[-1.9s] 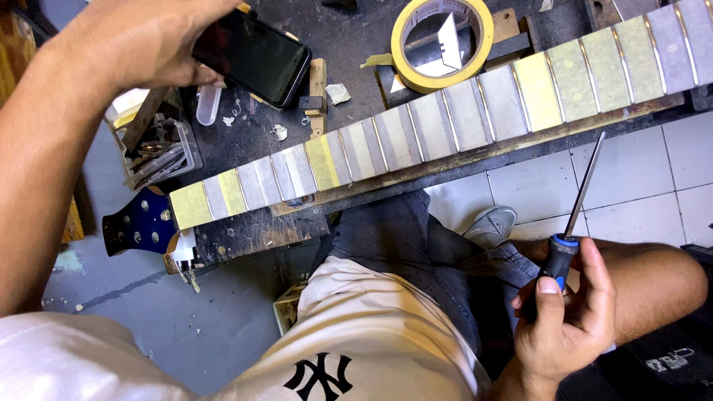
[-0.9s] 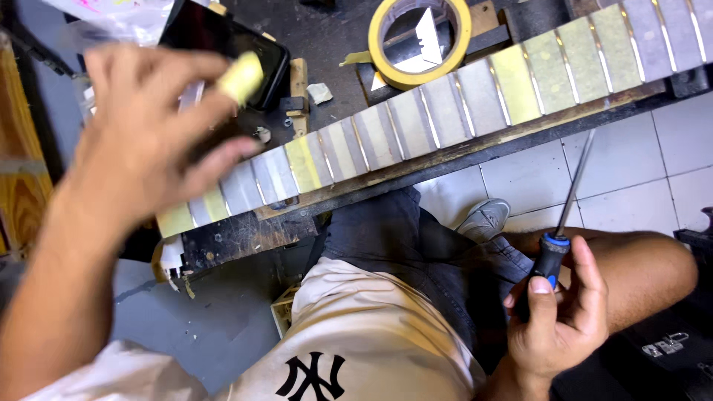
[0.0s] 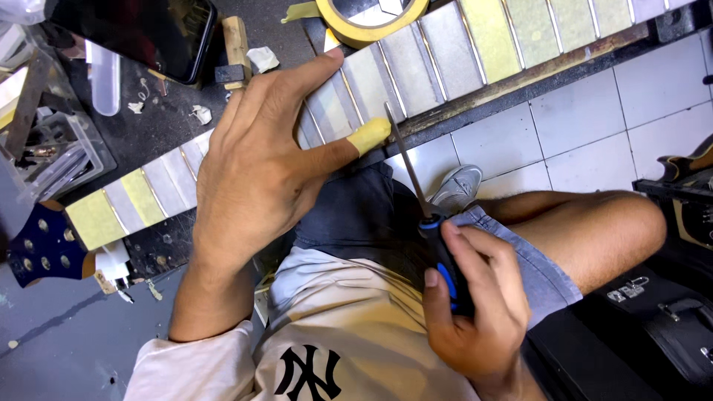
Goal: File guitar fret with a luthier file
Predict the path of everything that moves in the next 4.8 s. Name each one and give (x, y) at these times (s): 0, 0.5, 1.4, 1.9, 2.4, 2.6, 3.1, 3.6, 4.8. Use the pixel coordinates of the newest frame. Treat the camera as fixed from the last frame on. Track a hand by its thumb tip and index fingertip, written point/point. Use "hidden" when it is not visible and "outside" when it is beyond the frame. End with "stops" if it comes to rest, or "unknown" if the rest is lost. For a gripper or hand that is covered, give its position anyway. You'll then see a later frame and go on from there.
fret file with black and blue handle: (427, 214) (439, 219) (419, 171) (420, 186) (467, 173) (489, 199) (462, 203) (430, 204) (469, 162)
left hand: (343, 140)/(367, 147) (355, 141)/(371, 126) (313, 158)/(371, 110) (331, 148)/(367, 123) (350, 145)/(331, 101) (357, 146)/(326, 95) (363, 159)/(358, 148) (344, 135)/(376, 126) (330, 140)/(374, 118)
right hand: (439, 267)/(450, 229) (452, 267)/(453, 242) (428, 250)/(410, 182) (423, 252)/(413, 200) (460, 240)/(499, 192) (474, 265)/(531, 227) (472, 267)/(490, 216) (446, 260)/(442, 221) (476, 228)/(497, 180)

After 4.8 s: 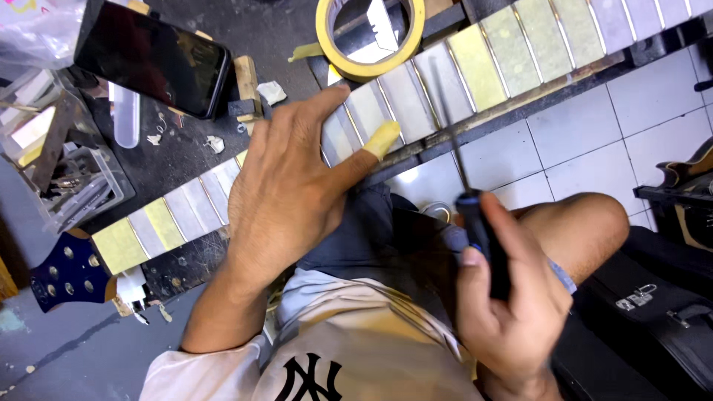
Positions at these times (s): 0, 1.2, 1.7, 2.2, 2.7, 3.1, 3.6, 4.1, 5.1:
fret file with black and blue handle: (466, 187) (434, 229) (416, 191) (408, 165) (405, 166) (438, 222) (460, 209) (466, 211) (443, 153)
left hand: (337, 170)/(377, 149) (365, 168)/(369, 154) (357, 164)/(374, 153) (342, 174)/(376, 154) (343, 170)/(368, 155) (359, 161)/(355, 149) (355, 162)/(419, 135) (354, 159)/(419, 131) (343, 163)/(412, 130)
right hand: (475, 248)/(492, 203) (453, 279)/(443, 248) (433, 247)/(426, 207) (422, 227)/(416, 177) (422, 227)/(413, 176) (457, 276)/(456, 239) (475, 264)/(467, 223) (489, 262)/(477, 220) (466, 218)/(455, 168)

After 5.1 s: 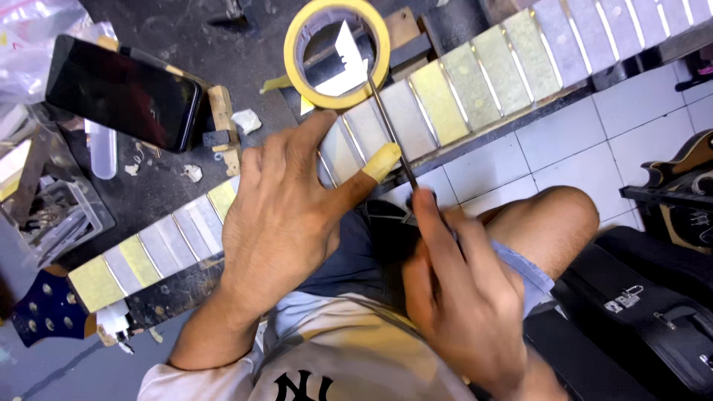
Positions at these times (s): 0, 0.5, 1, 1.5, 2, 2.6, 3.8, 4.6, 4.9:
fret file with black and blue handle: (413, 184) (419, 209) (422, 202) (410, 170) (441, 237) (483, 234) (381, 268) (443, 244) (399, 251)
left hand: (318, 193)/(383, 161) (323, 206)/(375, 175) (321, 193)/(387, 158) (323, 199)/(385, 160) (327, 196)/(388, 164) (324, 197)/(367, 156) (302, 215)/(313, 204) (293, 206)/(297, 201) (296, 217)/(305, 204)
right hand: (438, 247)/(425, 199) (436, 267)/(430, 221) (438, 263)/(434, 218) (435, 235)/(432, 183) (464, 285)/(464, 250) (492, 287)/(515, 251) (394, 316)/(400, 271) (448, 308)/(468, 246) (406, 313)/(422, 255)

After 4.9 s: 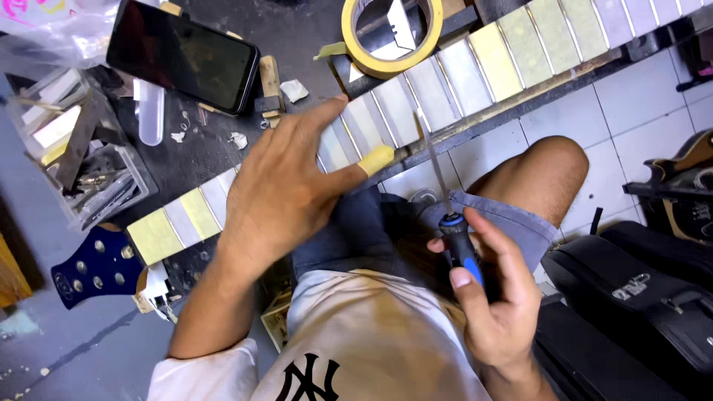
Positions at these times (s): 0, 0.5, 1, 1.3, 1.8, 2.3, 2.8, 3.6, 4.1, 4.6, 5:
fret file with black and blue handle: (449, 209) (427, 218) (429, 218) (407, 157) (421, 210) (400, 165) (402, 162) (427, 203) (433, 238) (436, 235) (434, 169)
left hand: (348, 181)/(360, 166) (333, 179)/(379, 163) (334, 182)/(376, 166) (346, 175)/(370, 172) (334, 182)/(377, 165) (337, 184)/(372, 164) (327, 178)/(377, 147) (349, 178)/(368, 174) (357, 171)/(365, 178) (356, 162)/(367, 174) (356, 166)/(361, 178)
right hand: (458, 266)/(470, 214) (441, 268)/(445, 226) (441, 259)/(437, 225) (424, 210)/(422, 163) (439, 258)/(431, 225) (418, 229)/(412, 180) (421, 222)/(414, 172) (444, 254)/(447, 204) (448, 274)/(449, 235) (450, 270)/(451, 230) (451, 224)/(450, 175)

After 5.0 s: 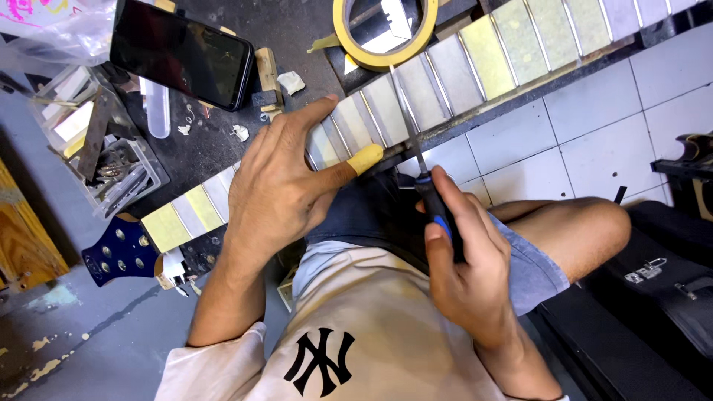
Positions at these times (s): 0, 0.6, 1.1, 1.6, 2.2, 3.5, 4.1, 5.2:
fret file with black and blue handle: (422, 168) (401, 180) (389, 152) (386, 149) (389, 152) (407, 173) (392, 156) (420, 208)
left hand: (346, 164)/(352, 176) (333, 169)/(364, 161) (335, 164)/(369, 151) (332, 165)/(367, 149) (338, 164)/(363, 147) (343, 161)/(352, 156) (347, 164)/(349, 151) (346, 163)/(349, 165)
right hand: (437, 223)/(438, 173) (417, 233)/(412, 194) (408, 211)/(400, 170) (405, 202)/(401, 155) (408, 212)/(411, 160) (424, 228)/(430, 180) (412, 212)/(409, 162) (441, 255)/(440, 204)

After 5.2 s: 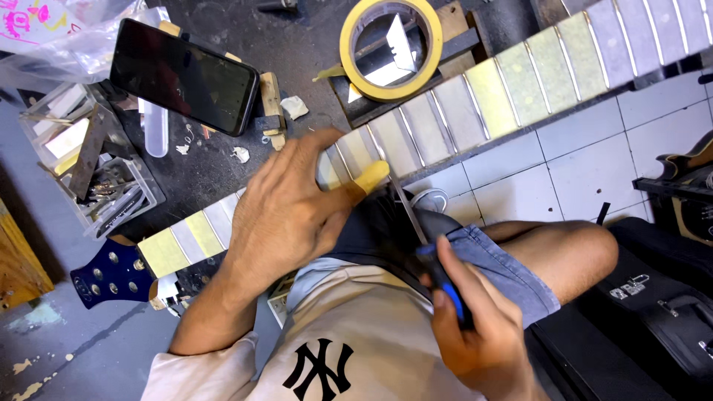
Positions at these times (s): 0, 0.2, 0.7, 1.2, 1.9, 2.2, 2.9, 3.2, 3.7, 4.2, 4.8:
fret file with black and blue handle: (422, 241) (397, 193) (396, 190) (396, 192) (392, 194) (412, 236) (397, 194) (414, 238) (410, 222) (408, 224) (392, 185)
left hand: (350, 195)/(352, 197) (344, 198)/(355, 178) (345, 198)/(357, 189) (347, 198)/(359, 187) (343, 199)/(365, 190) (335, 201)/(373, 191) (344, 203)/(371, 195) (345, 203)/(370, 196) (346, 200)/(369, 192) (341, 198)/(368, 190) (333, 202)/(368, 186)
right hand: (442, 288)/(442, 238) (418, 254)/(417, 204) (417, 250)/(410, 207) (415, 248)/(411, 201) (410, 247)/(412, 204) (424, 278)/(426, 243) (417, 250)/(421, 199) (425, 280)/(430, 240) (419, 272)/(422, 233) (420, 272)/(420, 234) (406, 245)/(408, 200)

